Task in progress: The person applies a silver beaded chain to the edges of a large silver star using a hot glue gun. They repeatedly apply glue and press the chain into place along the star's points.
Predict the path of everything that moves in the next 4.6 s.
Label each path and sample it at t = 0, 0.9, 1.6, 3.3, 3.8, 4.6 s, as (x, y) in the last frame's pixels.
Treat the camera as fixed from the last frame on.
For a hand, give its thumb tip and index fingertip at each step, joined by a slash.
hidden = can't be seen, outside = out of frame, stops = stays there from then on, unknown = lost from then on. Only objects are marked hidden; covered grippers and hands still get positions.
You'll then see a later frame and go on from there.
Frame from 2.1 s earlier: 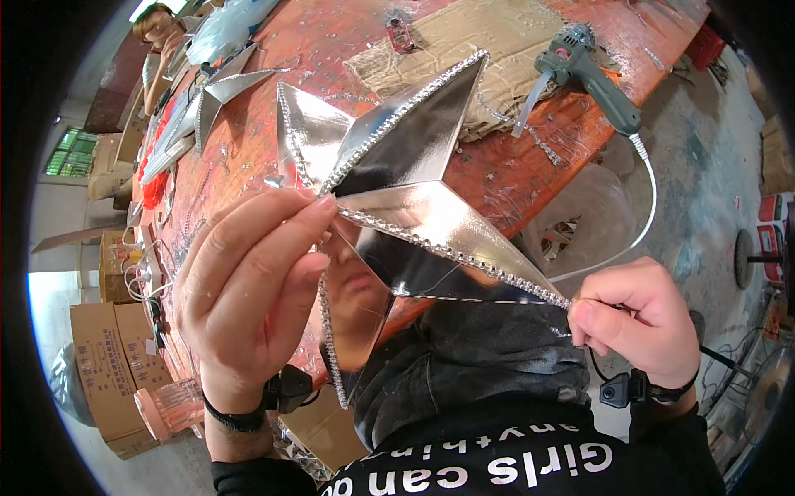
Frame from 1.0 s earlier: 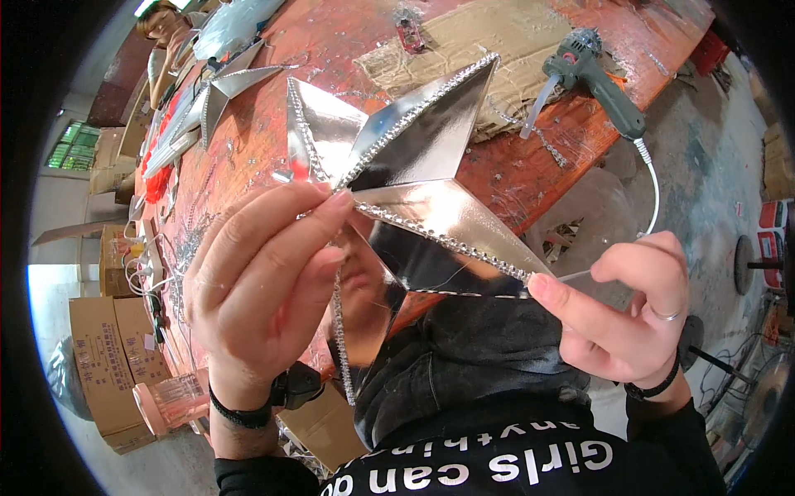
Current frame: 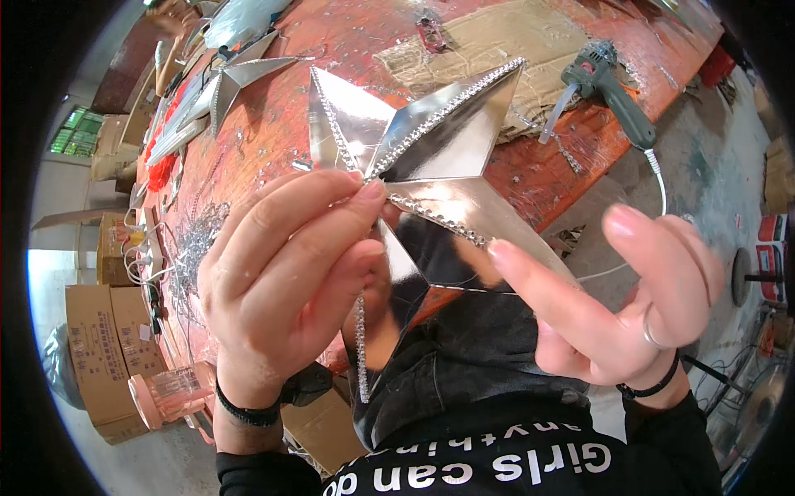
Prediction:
large silver star with beaded ridges: (388, 192) (370, 193) (370, 193) (370, 193) (370, 193) (292, 81)
left hand: (363, 236)/(365, 195) (154, 270)/(138, 232) (170, 288)/(170, 279) (213, 289)/(211, 284) (224, 285)/(216, 279) (174, 327)/(185, 324)
right hand: (564, 348)/(538, 279) (787, 225)/(779, 234) (751, 149)/(742, 150) (728, 224)/(729, 231) (689, 251)/(713, 195) (438, 54)/(418, 5)

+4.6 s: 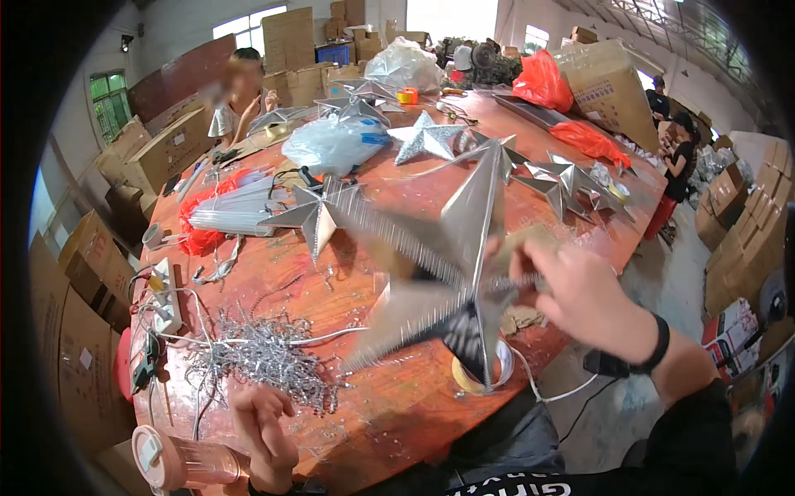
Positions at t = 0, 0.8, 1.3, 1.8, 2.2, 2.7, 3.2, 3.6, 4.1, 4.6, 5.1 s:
large silver star with beaded ridges: (453, 273) (372, 187) stops
large plain silver star: (571, 179) (571, 179) (569, 181) (566, 178) (513, 315) (479, 352) stops
dark green hot glue gun: (575, 289) (575, 289) (575, 289) (575, 289) (575, 289) (575, 289) (606, 268) (571, 351) (563, 361) (563, 368) (562, 400)
left hand: (260, 403)/(270, 405) (306, 399)/(301, 396) (295, 395)/(294, 392) (294, 401)/(297, 397) (296, 394)/(298, 394) (298, 393)/(295, 389) (292, 386)/(294, 382) (302, 398)/(302, 391) (299, 409)/(292, 404) (292, 398)/(297, 384) (291, 398)/(295, 383)
right hand: (528, 287)/(530, 266) (397, 195)/(409, 198) (545, 201)/(568, 194) (582, 181)/(582, 190) (563, 374)/(564, 320) (577, 352)/(572, 315) (601, 286)/(606, 267) (603, 382)/(577, 339) (595, 413)/(569, 351) (601, 415)/(569, 356) (569, 388)/(572, 377)

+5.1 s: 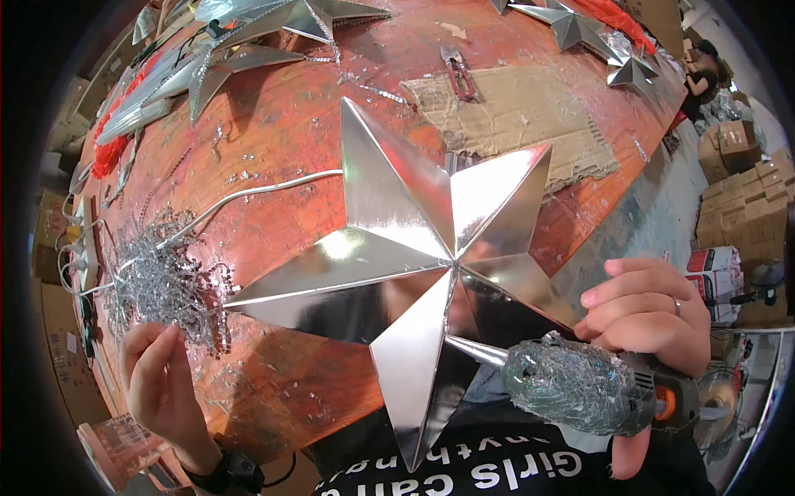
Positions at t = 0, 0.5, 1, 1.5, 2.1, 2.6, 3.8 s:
dark green hot glue gun: (590, 388) (582, 408) (561, 455) (553, 465) (532, 490) (632, 182) (595, 193)
left hand: (178, 345)/(169, 328) (174, 350)/(164, 329) (170, 349)/(163, 334) (160, 348)/(157, 330) (164, 348)/(159, 335) (178, 348)/(168, 348) (232, 314)/(226, 305)
right hand: (603, 361)/(613, 341) (589, 384)/(605, 359) (583, 410)/(587, 398) (574, 431)/(575, 412) (570, 452)/(561, 439) (623, 209)/(636, 180) (731, 277)/(731, 230)

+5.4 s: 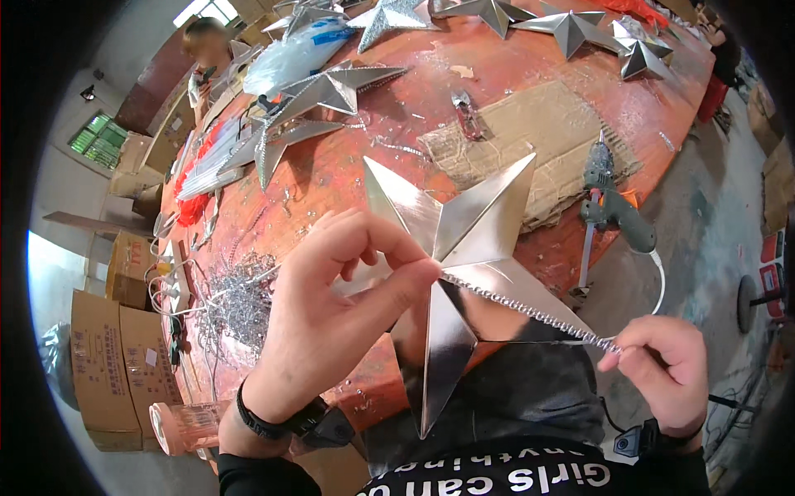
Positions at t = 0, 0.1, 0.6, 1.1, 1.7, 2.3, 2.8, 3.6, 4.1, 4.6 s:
silver beaded chain strip: (527, 310) (528, 307) (520, 305) (516, 311) (510, 313) (504, 315) (504, 316) (503, 315) (499, 313) (505, 297)
left hand: (424, 275)/(404, 270) (424, 274)/(405, 272) (419, 267)/(410, 257) (399, 300)/(418, 266) (398, 303)/(418, 272) (391, 298)/(415, 269) (393, 301)/(412, 271) (391, 298)/(412, 271) (375, 291)/(409, 268) (381, 303)/(351, 215)
right hand: (619, 352)/(613, 360) (624, 344)/(617, 348) (624, 341)/(620, 350) (616, 350)/(615, 362) (605, 349)/(609, 354) (598, 349)/(598, 344) (601, 345)/(592, 340) (599, 349)/(588, 340) (614, 335)/(600, 305) (604, 346)/(576, 310)

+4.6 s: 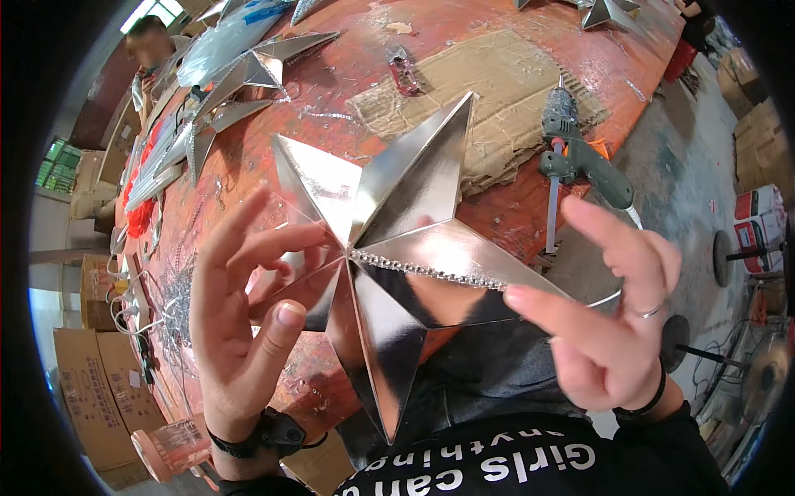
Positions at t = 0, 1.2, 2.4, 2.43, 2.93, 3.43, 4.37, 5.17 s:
large plain silver star: (355, 257) (380, 252) stops
dark green hot glue gun: (576, 154) (537, 311) (530, 314) (532, 317) (537, 293) (555, 333) (534, 404) (519, 455)
silver beaded chain strip: (453, 278) hidden (426, 256) stops
left hand: (297, 304)/(261, 201) (193, 337)/(186, 329) (193, 359)/(186, 350) (193, 359)/(186, 350) (195, 360)/(189, 350) (194, 357)/(189, 347) (193, 353)/(188, 347) (191, 347)/(189, 341)
right hand: (583, 329)/(545, 285) (573, 488)/(586, 250) (566, 492)/(577, 260) (567, 491)/(577, 261) (566, 457)/(583, 239) (563, 437)/(587, 273) (561, 378)/(559, 344) (553, 413)/(547, 395)

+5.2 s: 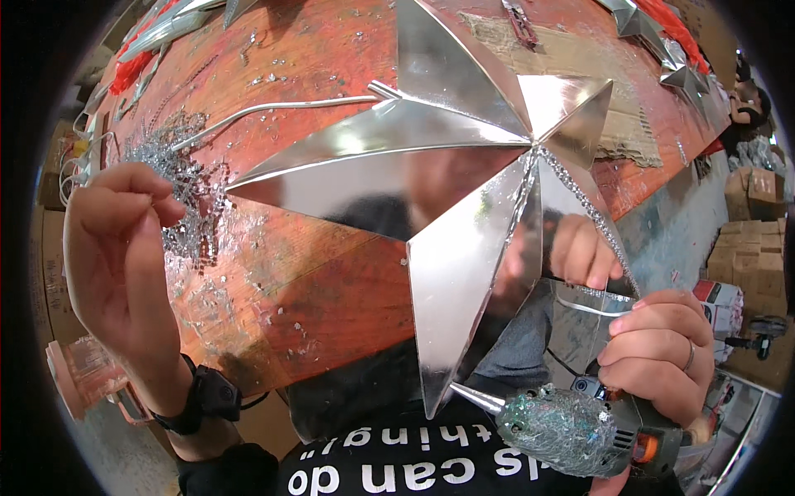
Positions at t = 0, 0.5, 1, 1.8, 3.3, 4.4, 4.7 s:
large plain silver star: (527, 151) (527, 151) (527, 151) (532, 134) (771, 253) stops
dark green hot glue gun: (578, 434) (555, 460) (708, 272) (656, 157) stops
silver beaded chain strip: (590, 211) (590, 211) (590, 211) (600, 125) hidden hidden hidden
silver beaded chain strip: hidden hidden hidden hidden outside (579, 384) (596, 347)
left hand: (141, 222)/(143, 210) (139, 216)/(146, 210) (169, 212)/(170, 212) (192, 189)/(191, 167) unknown
right hand: (601, 395)/(610, 374) (594, 423)/(598, 392) (704, 311)/(695, 253) (645, 179)/(670, 113) (629, 452)/(580, 459) (575, 439)/(559, 342) (605, 373)/(591, 355)

